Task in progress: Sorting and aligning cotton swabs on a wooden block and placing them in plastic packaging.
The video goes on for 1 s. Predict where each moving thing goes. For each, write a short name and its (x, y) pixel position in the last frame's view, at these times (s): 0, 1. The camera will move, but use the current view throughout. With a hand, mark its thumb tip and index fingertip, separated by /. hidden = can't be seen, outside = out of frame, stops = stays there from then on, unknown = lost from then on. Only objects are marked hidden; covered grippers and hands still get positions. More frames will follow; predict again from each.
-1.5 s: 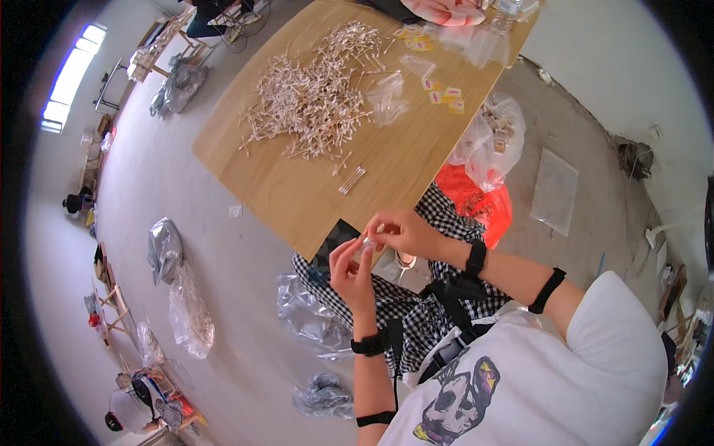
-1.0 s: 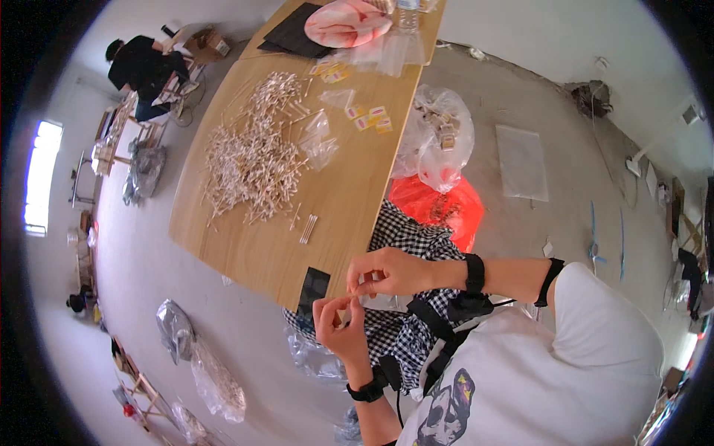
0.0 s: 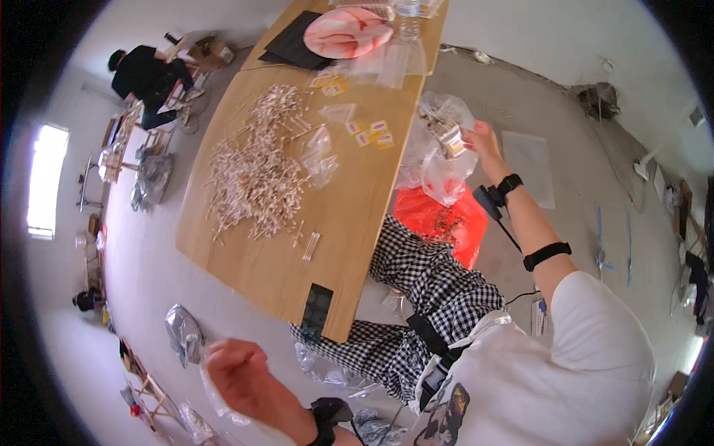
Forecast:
right hand: (466, 127)/(468, 124) (402, 260)/(390, 223)

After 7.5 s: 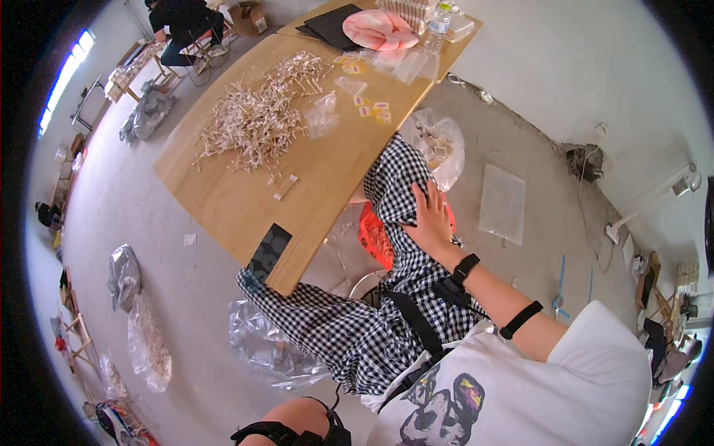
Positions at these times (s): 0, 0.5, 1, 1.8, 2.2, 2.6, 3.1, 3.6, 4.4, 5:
small empty clear zip bag: (350, 85) (350, 85) (350, 85) (339, 72) (273, 254) (278, 264) (280, 255) (280, 267) (259, 306) (256, 284)
right hand: (403, 225)/(415, 185) (400, 227)/(413, 184) (354, 159)/(356, 133) (336, 93)/(343, 83) (291, 245)/(280, 231) (291, 272)/(295, 262) (289, 261)/(288, 255) (294, 272)/(293, 270) (293, 272)/(290, 264) (293, 269)/(287, 257)

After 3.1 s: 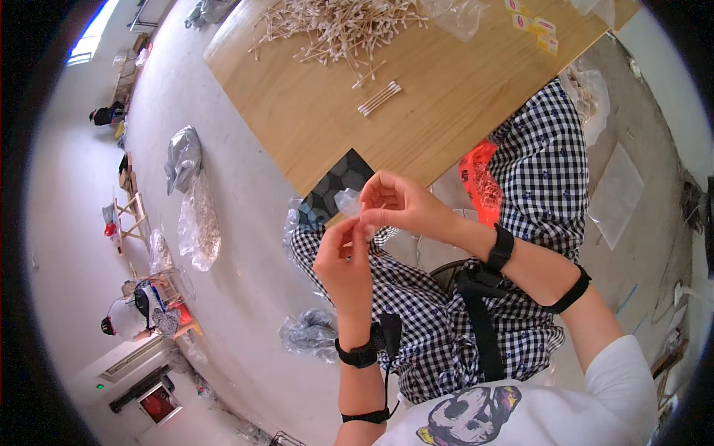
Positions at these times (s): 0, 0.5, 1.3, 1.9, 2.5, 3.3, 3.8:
small empty clear zip bag: (351, 205) (347, 220) (311, 249) (315, 217) (310, 215) (313, 215) (308, 218)
left hand: (364, 224)/(358, 221) (355, 223)/(359, 228) (329, 252)/(309, 235) (321, 224)/(301, 184) (324, 226)/(299, 180) (290, 209)/(303, 205) (317, 208)/(321, 206)
right hand: (362, 218)/(364, 203) (366, 229)/(366, 222) (364, 230)/(363, 213) (365, 226)/(362, 205) (366, 232)/(360, 206) (353, 218)/(333, 200) (356, 214)/(334, 196)

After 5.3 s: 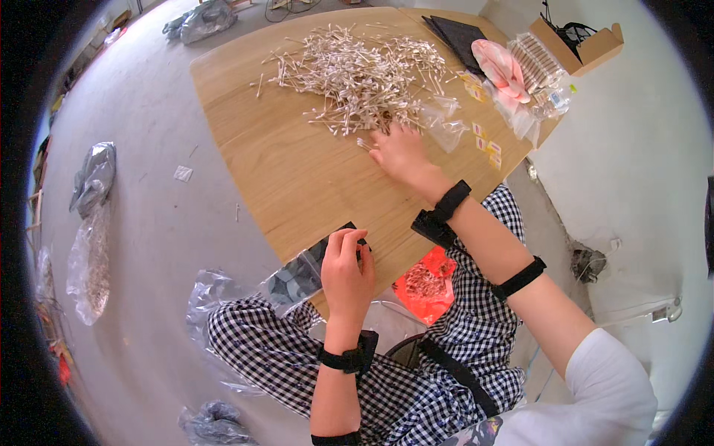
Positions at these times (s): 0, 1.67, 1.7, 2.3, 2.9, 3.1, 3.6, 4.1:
bunch of cotton swabs: (379, 134) (349, 232) (348, 231) (344, 228) (351, 220) (348, 221) (355, 225) (351, 230)
left hand: (362, 246)/(361, 235) (344, 242)/(337, 230) (343, 241)/(335, 226) (340, 253)/(328, 223) (331, 264)/(322, 261) (343, 258)/(336, 257) (350, 240)/(343, 232) (341, 243)/(338, 242)
right hand: (377, 151)/(374, 134) (362, 227)/(332, 211) (362, 229)/(333, 212) (367, 222)/(356, 212) (373, 212)/(365, 206) (371, 215)/(364, 209) (374, 219)/(366, 210) (396, 195)/(388, 190)

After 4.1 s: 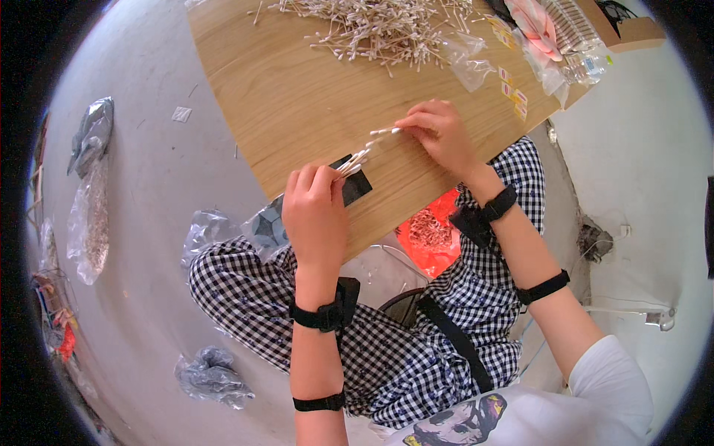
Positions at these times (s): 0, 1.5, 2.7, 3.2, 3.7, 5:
bunch of cotton swabs: (351, 165) (351, 183) (340, 137) (362, 158) (366, 154) (367, 163)
left hand: (340, 180)/(335, 178) (380, 209)/(334, 166) (371, 156)/(317, 111) (394, 181)/(343, 137) (284, 175)/(259, 159) (318, 146)/(289, 127)
right hand: (408, 130)/(399, 124) (397, 146)/(397, 106) (400, 138)/(401, 116) (399, 136)/(397, 119) (409, 112)/(394, 99) (362, 142)/(367, 96)

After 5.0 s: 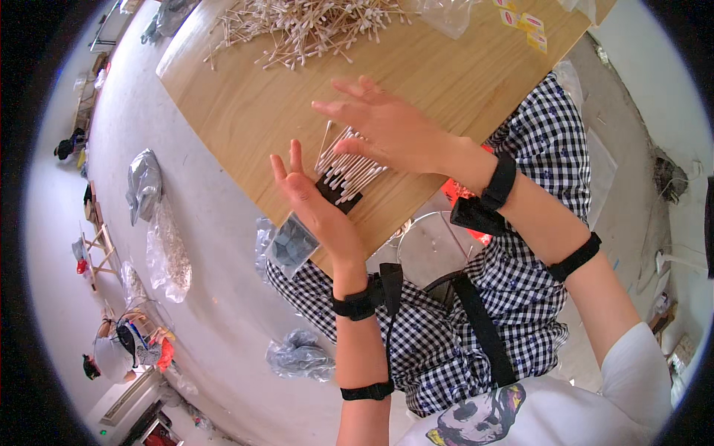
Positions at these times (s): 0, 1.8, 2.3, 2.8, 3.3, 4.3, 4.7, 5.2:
bunch of cotton swabs: (349, 167) (374, 167) (366, 163) stops
left hand: (286, 178)/(273, 155) (420, 182)/(352, 150) (409, 172)/(333, 144) (414, 173)/(340, 146) (411, 170)/(337, 144) stops
right hand: (335, 150)/(326, 99) (395, 86)/(362, 80) (385, 86)/(361, 78) (409, 155)/(403, 166) (408, 157)/(401, 167) (402, 145)/(396, 157) (402, 140)/(391, 148) (397, 143)/(390, 150)

